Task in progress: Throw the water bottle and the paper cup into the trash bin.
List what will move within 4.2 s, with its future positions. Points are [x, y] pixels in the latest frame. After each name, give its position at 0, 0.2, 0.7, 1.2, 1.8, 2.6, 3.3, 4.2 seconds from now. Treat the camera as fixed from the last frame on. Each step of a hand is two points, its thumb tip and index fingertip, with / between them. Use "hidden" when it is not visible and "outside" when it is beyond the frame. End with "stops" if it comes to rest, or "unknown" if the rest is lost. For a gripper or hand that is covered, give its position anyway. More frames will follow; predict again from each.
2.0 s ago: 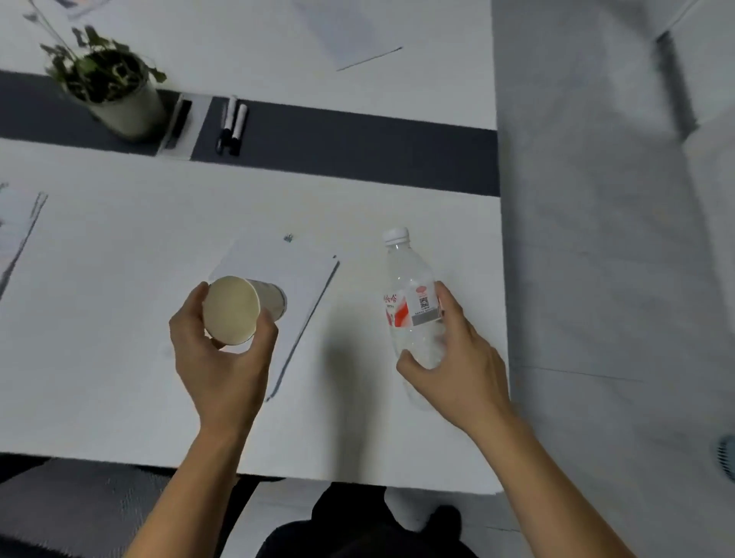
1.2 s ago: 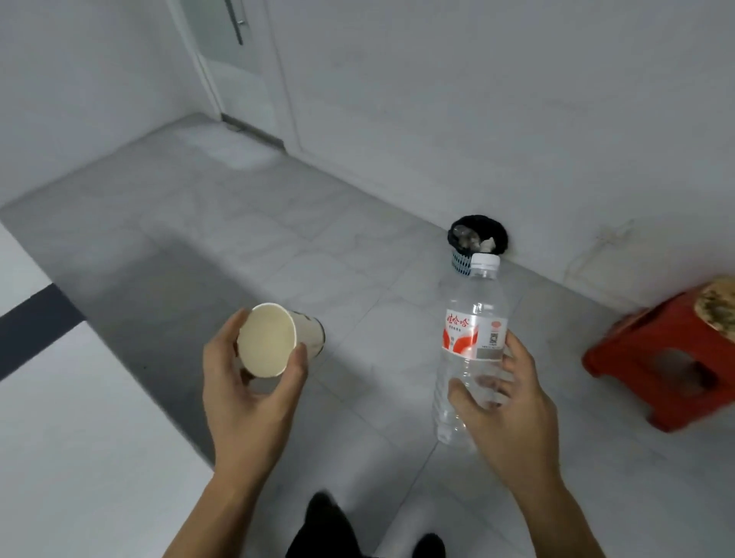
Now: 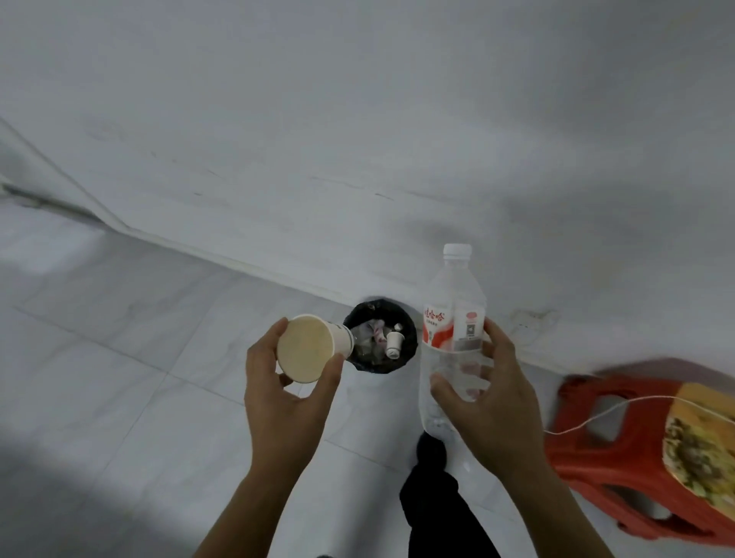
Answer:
white paper cup: [312, 347] [334, 298] [362, 332] [378, 355] stops
clear water bottle with red label: [451, 339] [445, 279] [402, 332] [389, 336] [394, 337] [394, 337] hidden hidden
left hand: [344, 361]/[290, 318] [360, 306]/[316, 274] [373, 334]/[354, 318] [375, 355]/[360, 348] [302, 309]/[283, 297] outside unknown
right hand: [432, 380]/[477, 319] [432, 301]/[462, 257] [393, 327]/[403, 322] [391, 337]/[391, 337] [383, 281]/[383, 267] outside unknown

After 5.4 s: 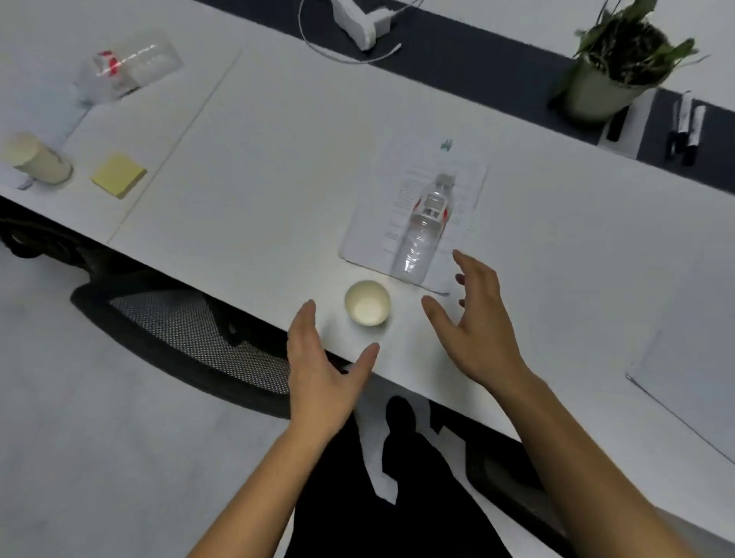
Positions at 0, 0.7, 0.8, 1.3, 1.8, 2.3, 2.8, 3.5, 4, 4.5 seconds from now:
white paper cup: [367, 304] [302, 256] [280, 227] [570, 337] outside outside hidden hidden hidden outside
clear water bottle with red barcode label: [424, 230] [428, 202] [452, 192] outside outside outside hidden hidden outside outside
left hand: [376, 346]/[309, 300] [314, 272]/[283, 220] [300, 248]/[261, 191] [577, 412]/[585, 268] outside outside unknown
right hand: [428, 298]/[458, 250] [394, 242]/[449, 202] [410, 245]/[484, 204] outside outside outside unknown

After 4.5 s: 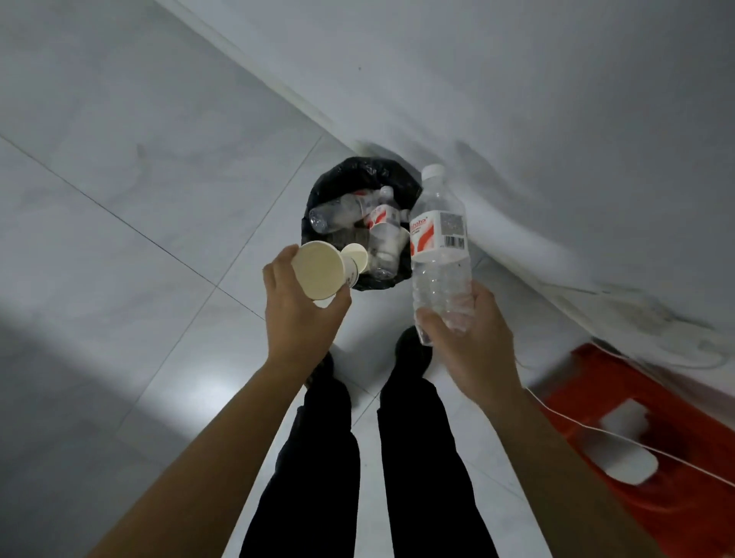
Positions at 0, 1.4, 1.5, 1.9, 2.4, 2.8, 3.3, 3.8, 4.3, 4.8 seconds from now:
white paper cup: [323, 270] [204, 456] [204, 456] hidden hidden hidden hidden hidden hidden hidden

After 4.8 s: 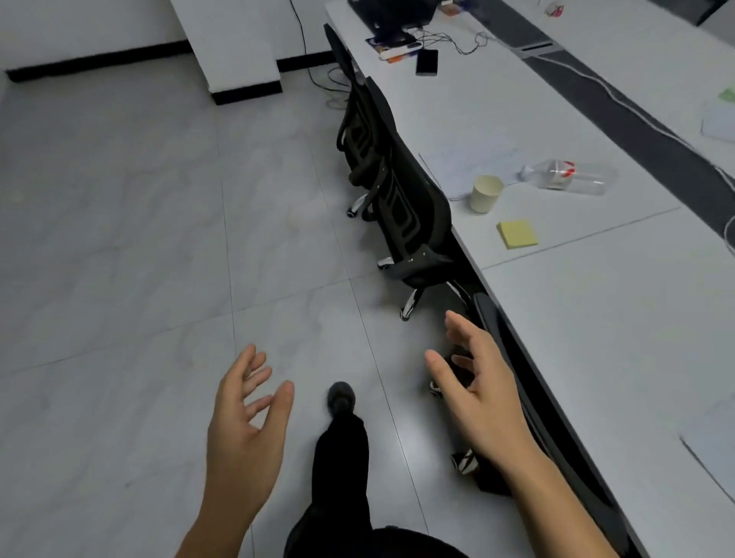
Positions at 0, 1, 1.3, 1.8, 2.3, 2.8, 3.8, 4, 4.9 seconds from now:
white paper cup: [485, 193] [485, 193] [486, 192] [487, 82] [502, 103] [453, 296] hidden hidden hidden
clear water bottle with red label: [567, 176] [567, 176] [569, 176] [553, 139] [491, 187] [262, 441] hidden hidden hidden
left hand: [286, 386]/[256, 344] [508, 174]/[508, 143] [490, 198]/[494, 176] [493, 95]/[489, 64] [495, 119]/[528, 86] [420, 310]/[502, 297] unknown
right hand: [432, 357]/[445, 315] [558, 147]/[582, 142] [557, 187]/[564, 161] [539, 127]/[569, 126] [486, 167]/[520, 186] [279, 419]/[238, 508] unknown

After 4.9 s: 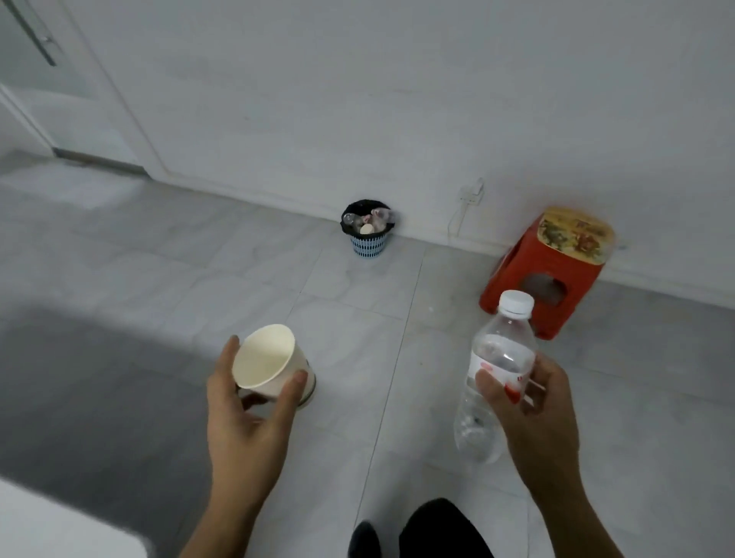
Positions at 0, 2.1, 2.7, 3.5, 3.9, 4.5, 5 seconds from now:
white paper cup: [273, 364] [368, 224] [367, 223] [367, 223] [367, 223] hidden hidden
clear water bottle with red label: [495, 377] [394, 201] [363, 211] [361, 170] [361, 170] hidden hidden
left hand: [298, 384]/[236, 337] [376, 225]/[362, 227] [363, 237]/[358, 234] [294, 82]/[275, 80] [296, 79]/[273, 78] [380, 176]/[365, 189] [434, 410]/[446, 475]
right hand: [481, 385]/[512, 352] [395, 197]/[404, 198] [364, 210]/[367, 212] [362, 57]/[360, 55] [349, 49]/[341, 49] [331, 131]/[308, 129] [309, 307]/[263, 328]

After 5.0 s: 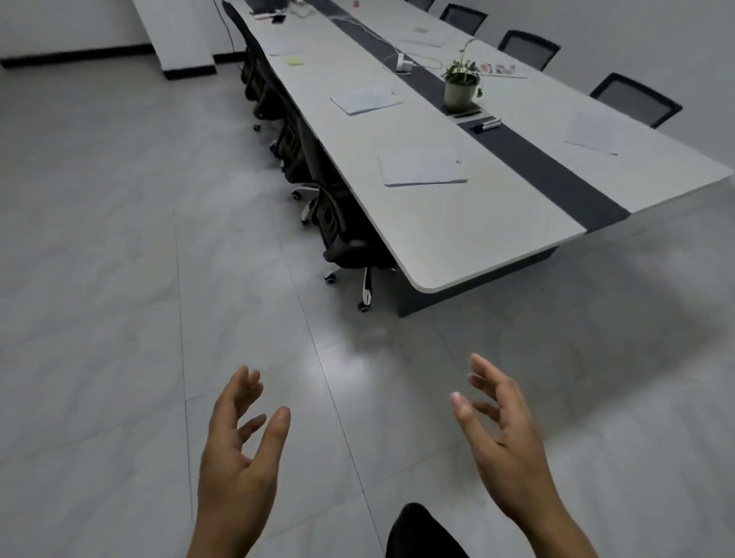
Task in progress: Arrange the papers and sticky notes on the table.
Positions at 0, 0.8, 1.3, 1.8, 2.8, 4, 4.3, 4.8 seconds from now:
clipped handwritten papers: [283, 47] [283, 47] [283, 47] [283, 47] [283, 47] [278, 18] outside outside
yellow sticky note pad: [294, 61] [294, 61] [294, 61] [294, 61] [294, 61] [280, 44] [266, 15] [213, 17]
left hand: [283, 413]/[252, 365] [170, 137]/[147, 127] [163, 63]/[150, 52] [143, 13]/[132, 5] outside [270, 19]/[274, 16] outside outside
right hand: [460, 403]/[471, 356] [245, 124]/[253, 116] [220, 69]/[229, 62] [207, 18]/[212, 12] [272, 20]/[283, 22] [273, 35]/[288, 42] [262, 8]/[271, 7] [216, 10]/[212, 8]

